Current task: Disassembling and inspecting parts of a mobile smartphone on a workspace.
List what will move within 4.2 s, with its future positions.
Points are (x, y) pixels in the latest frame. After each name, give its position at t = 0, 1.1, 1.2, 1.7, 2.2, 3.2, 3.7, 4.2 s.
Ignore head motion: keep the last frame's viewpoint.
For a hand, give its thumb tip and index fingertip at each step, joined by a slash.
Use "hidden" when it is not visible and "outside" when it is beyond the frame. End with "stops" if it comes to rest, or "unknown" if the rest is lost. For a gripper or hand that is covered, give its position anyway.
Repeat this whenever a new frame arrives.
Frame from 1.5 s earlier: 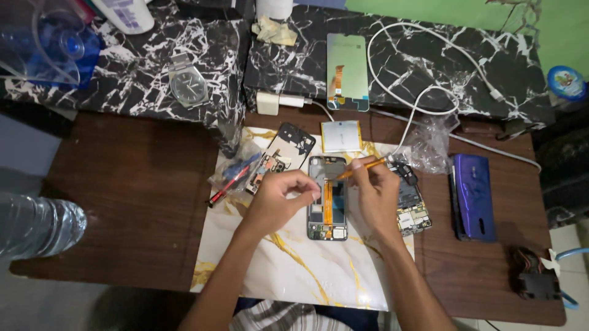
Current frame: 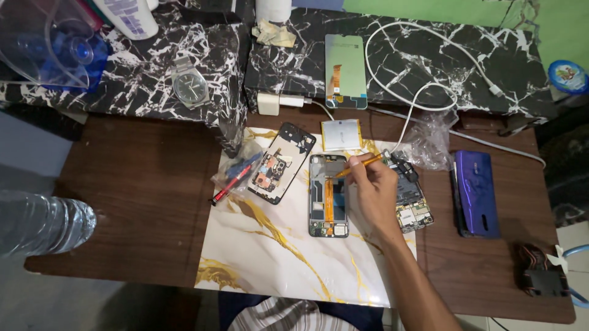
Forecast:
orange-handled precision tool: (359, 165) (361, 164) (359, 164) (359, 165) (347, 168) (354, 165) (360, 162) (361, 161)
left hand: (335, 258)/(332, 262) outside outside (292, 210)/(293, 211) (282, 174)/(278, 163) (292, 175)/(294, 172) (290, 176)/(291, 171) (292, 177)/(292, 176)
right hand: (354, 159)/(348, 167) (355, 157)/(348, 166) (353, 158)/(347, 167) (351, 159)/(346, 166) (338, 169)/(333, 172) (344, 164)/(340, 161) (353, 159)/(348, 158) (352, 160)/(347, 159)

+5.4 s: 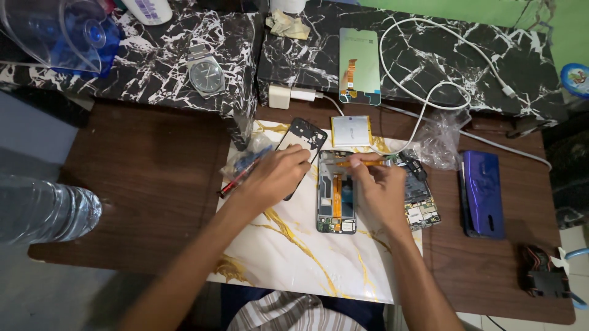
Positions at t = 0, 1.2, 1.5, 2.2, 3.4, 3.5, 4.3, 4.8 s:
orange-handled precision tool: (364, 164) (343, 155) (347, 141) (371, 151) (366, 155) stops
left hand: (300, 172)/(300, 173) (305, 181)/(303, 175) (309, 174)/(305, 173) (305, 176)/(299, 171) (302, 177)/(300, 181) (303, 180)/(299, 181) (300, 179)/(302, 182) (303, 180)/(298, 186)
right hand: (355, 163)/(350, 161) (333, 157)/(334, 154) (340, 142)/(341, 143) (364, 150)/(361, 155) (359, 154)/(355, 156) stops

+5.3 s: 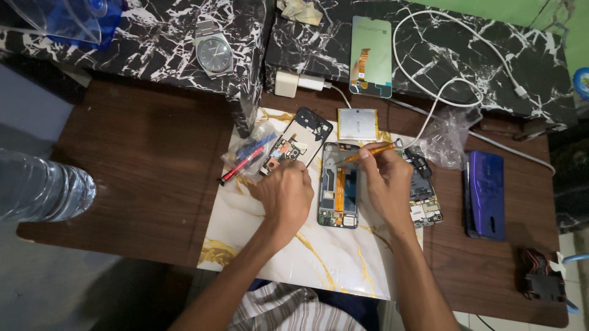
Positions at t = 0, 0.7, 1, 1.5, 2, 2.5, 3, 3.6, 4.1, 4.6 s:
left hand: (302, 173)/(301, 178) (337, 222)/(334, 223) (337, 225)/(335, 226) (338, 227)/(338, 226) (335, 230)/(335, 227) (336, 233)/(335, 231) (338, 233)/(337, 230) (340, 234)/(340, 229) (342, 230)/(337, 232) (342, 229)/(338, 233)

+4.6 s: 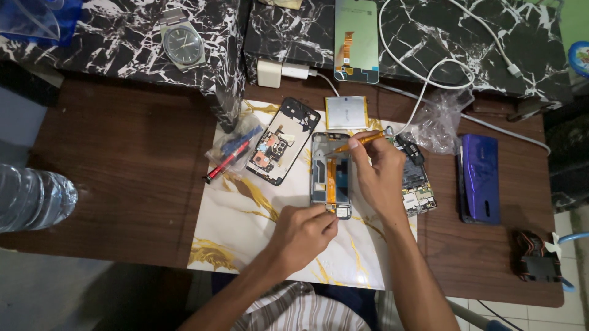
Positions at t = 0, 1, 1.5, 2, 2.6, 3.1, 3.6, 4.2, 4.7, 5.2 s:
orange-handled precision tool: (361, 142) (373, 144) (381, 213) (373, 225) (359, 225) (360, 223) (362, 223) (365, 225) (372, 227) (373, 189)
left hand: (335, 220)/(330, 225) (335, 224)/(331, 226) (337, 224)/(333, 224) (334, 225)/(331, 221) (330, 223)/(330, 219) (330, 225)/(334, 217) (329, 224)/(335, 217) (334, 224)/(335, 219) (330, 214)/(327, 215) (282, 173)/(282, 169)
right hand: (352, 141)/(352, 143) (375, 137)/(370, 138) (382, 196)/(379, 196) (373, 206)/(372, 204) (364, 211)/(364, 206) (362, 210)/(362, 206) (362, 210)/(363, 205) (362, 210)/(361, 206) (369, 205)/(367, 205) (370, 176)/(376, 173)

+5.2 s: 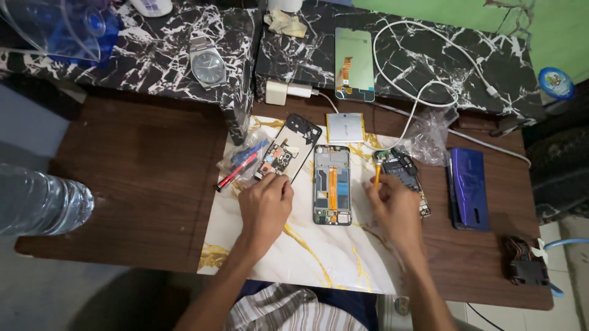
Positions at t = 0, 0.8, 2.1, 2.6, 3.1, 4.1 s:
orange-handled precision tool: (376, 179) (362, 184) stops
phone battery with yellow edges: (345, 128) (345, 128) (349, 128) (350, 170) (370, 169) (360, 174)
left hand: (287, 183)/(286, 179) (318, 191)/(313, 183) (308, 188)/(308, 177) (309, 183)/(312, 177) (319, 193)/(305, 196) (310, 192)/(304, 181)
right hand: (368, 186)/(373, 183) (345, 186)/(356, 190) (357, 135)/(358, 121) (364, 173)/(358, 167) (390, 178)/(378, 170) (373, 180)/(376, 168)

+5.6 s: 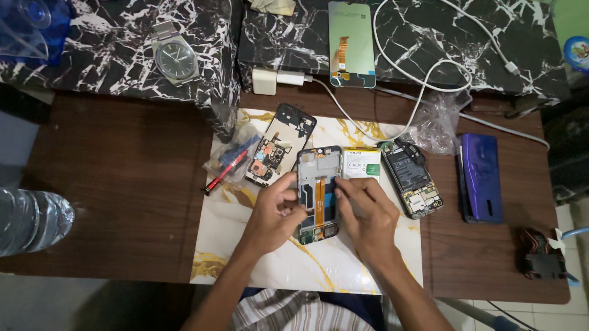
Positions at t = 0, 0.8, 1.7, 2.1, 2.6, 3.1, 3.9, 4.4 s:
phone chassis with orange flex cable: (319, 194) (319, 200) (320, 203) (319, 203) (318, 205) (314, 207) stops
left hand: (302, 210)/(311, 184) (303, 210)/(312, 181) (303, 213)/(316, 187) (303, 214)/(317, 187) (302, 212)/(312, 188) (315, 203)/(317, 185) (311, 198)/(315, 182) (311, 200)/(315, 183)
right hand: (338, 193)/(339, 176) (341, 194)/(337, 182) (336, 204)/(333, 192) (338, 204)/(334, 194) (336, 204)/(333, 195) (331, 208)/(329, 200) stops

